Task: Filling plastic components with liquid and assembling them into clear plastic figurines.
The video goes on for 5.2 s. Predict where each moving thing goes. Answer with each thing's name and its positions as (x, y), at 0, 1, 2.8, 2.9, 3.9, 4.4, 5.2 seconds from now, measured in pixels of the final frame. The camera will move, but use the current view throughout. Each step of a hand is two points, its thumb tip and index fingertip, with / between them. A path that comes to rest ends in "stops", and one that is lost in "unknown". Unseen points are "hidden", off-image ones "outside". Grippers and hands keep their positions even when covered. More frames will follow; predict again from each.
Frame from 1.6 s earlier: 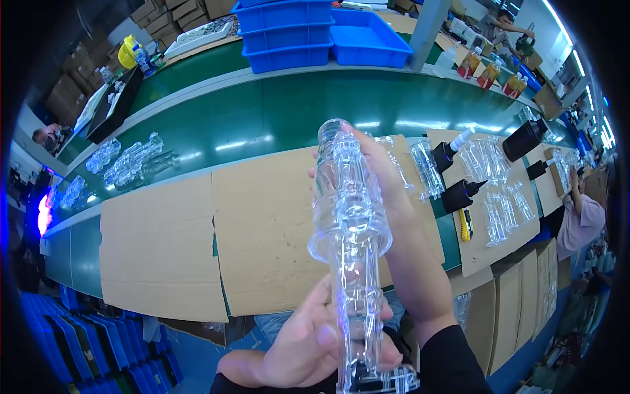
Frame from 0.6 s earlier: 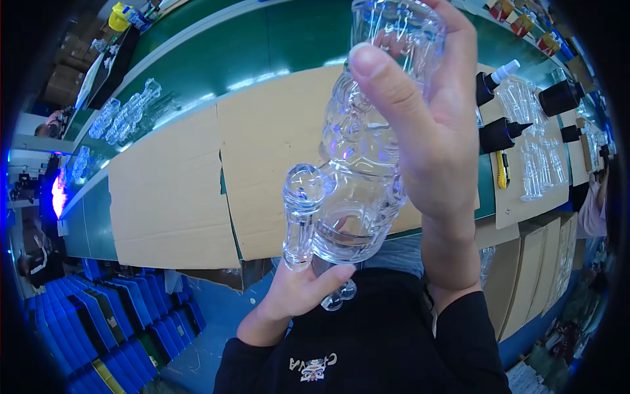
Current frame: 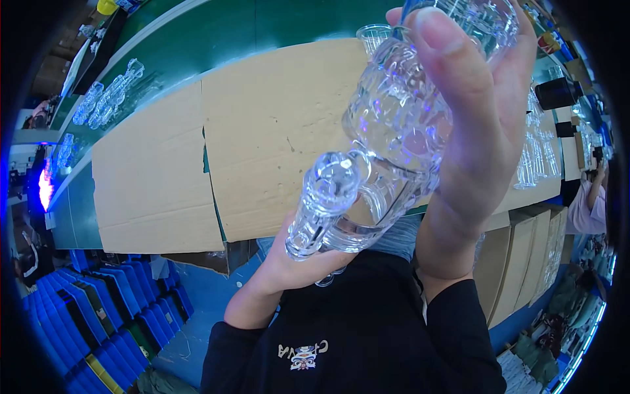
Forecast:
clear plastic nutcracker figurine: (389, 158) (363, 134) (376, 98) (374, 98) (466, 138) (461, 127) (443, 122)
left hand: (354, 245)/(350, 193) (328, 216)/(331, 203) (340, 217)/(331, 122) (342, 217)/(331, 123) (393, 248)/(395, 210) (387, 259)/(386, 227) (387, 215)/(366, 157)
right hand: (428, 24)/outside outside unknown

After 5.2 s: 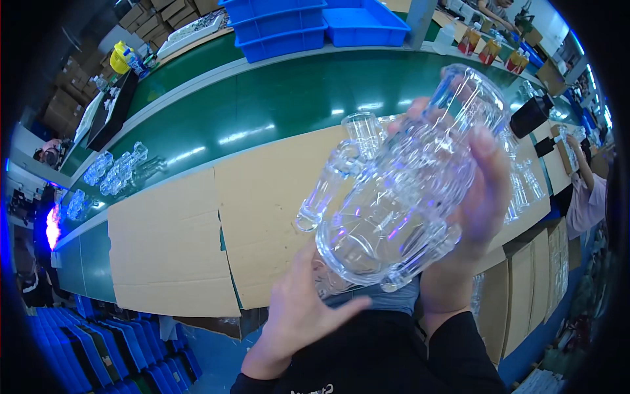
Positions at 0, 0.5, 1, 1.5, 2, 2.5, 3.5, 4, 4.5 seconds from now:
clear plastic nutcracker figurine: (394, 202) (391, 216) (282, 231) (316, 175) (215, 103) (243, 90) (230, 96) stops
clear plastic legs piece with round rim: (363, 135) (363, 135) (363, 135) (363, 135) (363, 135) (363, 135) (391, 140) (351, 182) (318, 230)
black glue bottle with pointed nozzle: (469, 172) (469, 172) (469, 172) (469, 172) (469, 172) (469, 172) (461, 175) (510, 192) (428, 129)
left hand: (352, 287)/(329, 243) (353, 284)/(337, 245) (281, 327)/(333, 290) (343, 286)/(337, 238) (257, 168)/(256, 164) (261, 172)/(261, 166) (358, 135)/(352, 147) (324, 203)/(327, 167) (342, 242)/(346, 205)
right hand: (487, 127)/(433, 80) (466, 158)/(429, 98) (263, 170)/(280, 87) (272, 180)/(308, 55) (203, 111)/(171, 88) (213, 123)/(190, 106) (475, 183)/(464, 172) (517, 194)/(513, 153) (457, 106)/(420, 71)

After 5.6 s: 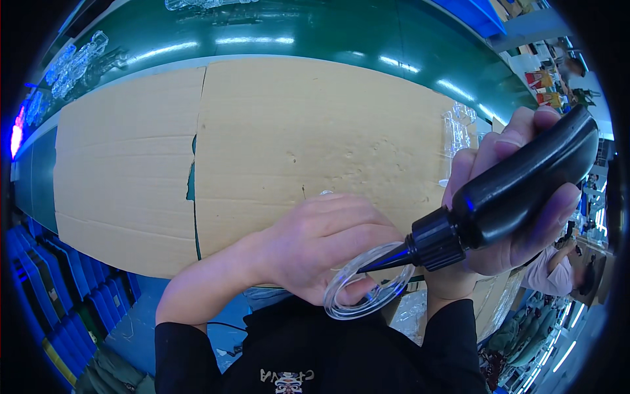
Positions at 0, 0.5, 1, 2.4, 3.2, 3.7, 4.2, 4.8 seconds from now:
clear plastic legs piece with round rim: (359, 271) (356, 273) (356, 275) (352, 271) (350, 269) (348, 267) (348, 263) (353, 252)
black glue bottle with pointed nozzle: (507, 197) (507, 204) (512, 211) (525, 217) (537, 226) (539, 231) (545, 233) (548, 215)
left hand: (372, 273)/(398, 238) (371, 275)/(398, 240) (371, 276)/(397, 239) (368, 274)/(393, 241) (368, 273)/(392, 241) (370, 271)/(390, 239) (369, 265)/(390, 233) (373, 264)/(390, 225)
right hand: (569, 210)/(538, 103) (575, 232)/(548, 101) (581, 233)/(551, 106) (571, 266)/(576, 139) (573, 268)/(585, 152) (580, 268)/(591, 153) (589, 279)/(601, 162) (579, 267)/(590, 146)

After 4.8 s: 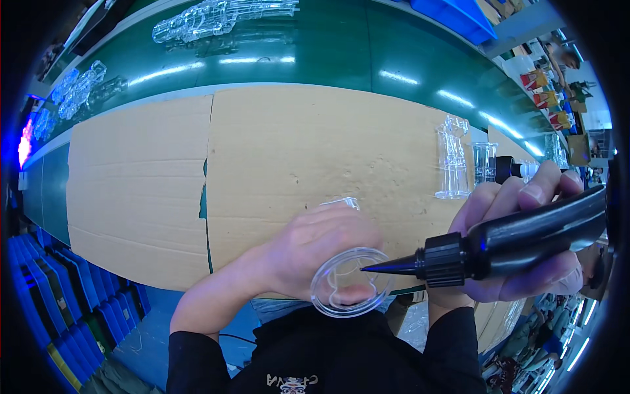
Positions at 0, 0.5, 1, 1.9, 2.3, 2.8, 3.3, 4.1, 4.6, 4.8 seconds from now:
black glue bottle with pointed nozzle: (520, 239) (496, 238) (498, 242) (506, 249) (510, 247) (529, 241) (499, 241) (497, 244) (496, 246) (499, 250)
right hand: (554, 285)/(572, 168) (520, 292)/(548, 167) (538, 296)/(560, 177) (543, 310)/(570, 184) (545, 318)/(576, 195) (561, 307)/(581, 178) (522, 305)/(558, 168) unknown

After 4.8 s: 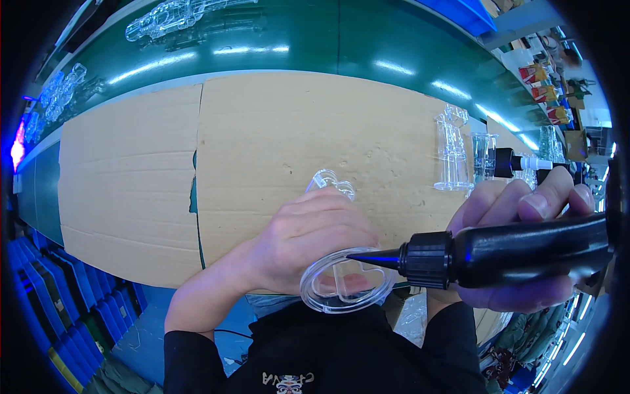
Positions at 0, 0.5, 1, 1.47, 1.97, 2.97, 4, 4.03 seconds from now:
black glue bottle with pointed nozzle: (514, 252) (519, 260) (533, 267) (527, 241) hidden hidden (521, 249) (520, 249)
left hand: (367, 270)/(373, 246) (367, 269)/(372, 247) (368, 267)/(373, 240) (363, 264)/(384, 236) (361, 267)/(385, 240) (362, 268)/(386, 243) (358, 271)/(376, 244) (358, 270)/(376, 244)
right hand: (544, 323)/(588, 189) (543, 339)/(594, 211) (551, 338)/(600, 214) (563, 299)/(586, 168) unknown

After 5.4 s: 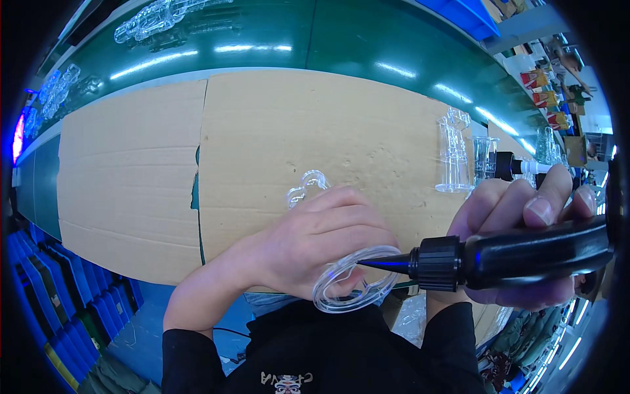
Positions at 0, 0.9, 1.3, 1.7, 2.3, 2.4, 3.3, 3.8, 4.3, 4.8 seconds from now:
black glue bottle with pointed nozzle: (522, 257) (525, 262) (526, 261) (526, 266) (524, 275) (523, 276) (538, 267) (520, 259) (512, 266) (509, 269)
left hand: (357, 268)/(394, 241) (362, 273)/(394, 247) (361, 274)/(393, 250) (363, 273)/(391, 249) (363, 271)/(387, 247) (363, 271)/(386, 247) (370, 270)/(389, 238) stops
right hand: (546, 326)/(586, 194) (546, 325)/(591, 200) (548, 326)/(591, 205) (547, 326)/(592, 218) (542, 334)/(592, 234) (542, 333)/(590, 235) (551, 329)/(597, 225) (543, 329)/(585, 204) (535, 330)/(583, 208) (524, 334)/(581, 210)

